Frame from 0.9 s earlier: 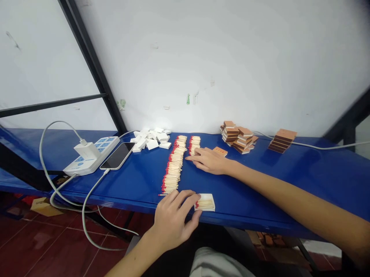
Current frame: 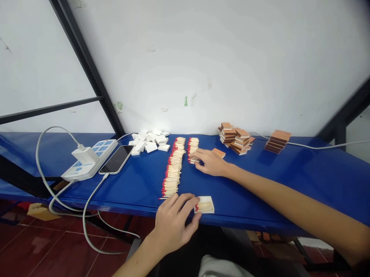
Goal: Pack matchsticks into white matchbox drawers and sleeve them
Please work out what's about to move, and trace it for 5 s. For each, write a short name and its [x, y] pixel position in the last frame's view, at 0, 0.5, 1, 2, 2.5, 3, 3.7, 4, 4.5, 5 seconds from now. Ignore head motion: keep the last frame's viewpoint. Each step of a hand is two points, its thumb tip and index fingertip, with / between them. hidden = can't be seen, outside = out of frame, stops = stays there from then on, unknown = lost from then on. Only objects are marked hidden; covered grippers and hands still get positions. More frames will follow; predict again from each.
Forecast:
right hand: [196, 163]/[191, 159] [197, 158]/[196, 160] [199, 160]/[199, 162] [199, 158]/[199, 161] [198, 166]/[193, 167] [197, 168]/[194, 169] [197, 165]/[193, 167] [197, 166]/[194, 169] [197, 167]/[195, 169] [197, 164]/[192, 164]

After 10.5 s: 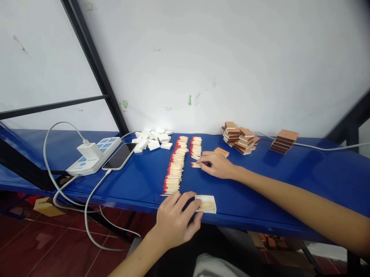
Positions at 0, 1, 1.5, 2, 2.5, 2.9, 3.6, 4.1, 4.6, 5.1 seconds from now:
small bunch of red-tipped matchsticks: [196, 165] [196, 166] [196, 166] [196, 166] [197, 165] [197, 166] [198, 168] [198, 169] [198, 170] [202, 171]
right hand: [201, 164]/[196, 165] [200, 163]/[194, 159] [201, 162]/[194, 161] [198, 165]/[194, 164] [195, 168]/[195, 164] [196, 167]/[195, 168] [199, 169]/[196, 171] [200, 169]/[196, 170] [199, 170]/[196, 172] [204, 173]/[202, 174]

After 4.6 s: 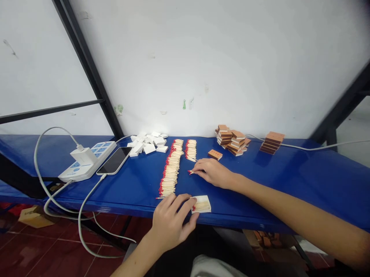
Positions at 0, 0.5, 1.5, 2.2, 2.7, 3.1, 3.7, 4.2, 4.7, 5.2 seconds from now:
white matchbox drawer: [201, 204] [200, 204] [195, 201] [196, 201] [196, 200] [197, 201] [197, 201] [198, 200] [197, 200] [192, 192]
small bunch of red-tipped matchsticks: [193, 172] [197, 174] [194, 202] [196, 202] [195, 202] [195, 203] [196, 202] [197, 201] [196, 202] hidden
left hand: [193, 210]/[196, 202] [194, 210]/[196, 201] [192, 207]/[193, 196] [191, 207]/[194, 200] [191, 208]/[193, 201] [192, 207]/[193, 202] [192, 208]/[193, 202] [191, 208]/[193, 202] [191, 208]/[194, 201] [185, 202]/[190, 190]
right hand: [194, 172]/[191, 175] [199, 175]/[197, 176] [197, 204]/[195, 207] [200, 196]/[197, 197] [199, 202]/[200, 201] [197, 204]/[199, 201] [204, 200]/[202, 201] [205, 198]/[202, 201] [201, 204]/[202, 202] [196, 193]/[194, 194]

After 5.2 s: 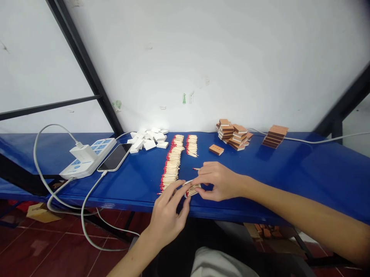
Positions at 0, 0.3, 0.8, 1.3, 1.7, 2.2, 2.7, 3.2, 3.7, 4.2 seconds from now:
single red-tipped matchstick: [198, 168] [198, 168] [198, 168] [198, 171] [197, 170] [192, 187] hidden hidden hidden hidden
right hand: [197, 189]/[195, 190] [197, 192]/[197, 194] [202, 174]/[196, 170] [201, 171]/[202, 173] [202, 173]/[204, 174] [197, 189]/[196, 191] [200, 184]/[199, 184] [195, 195]/[198, 188] [195, 156]/[195, 154] [191, 155]/[193, 155]

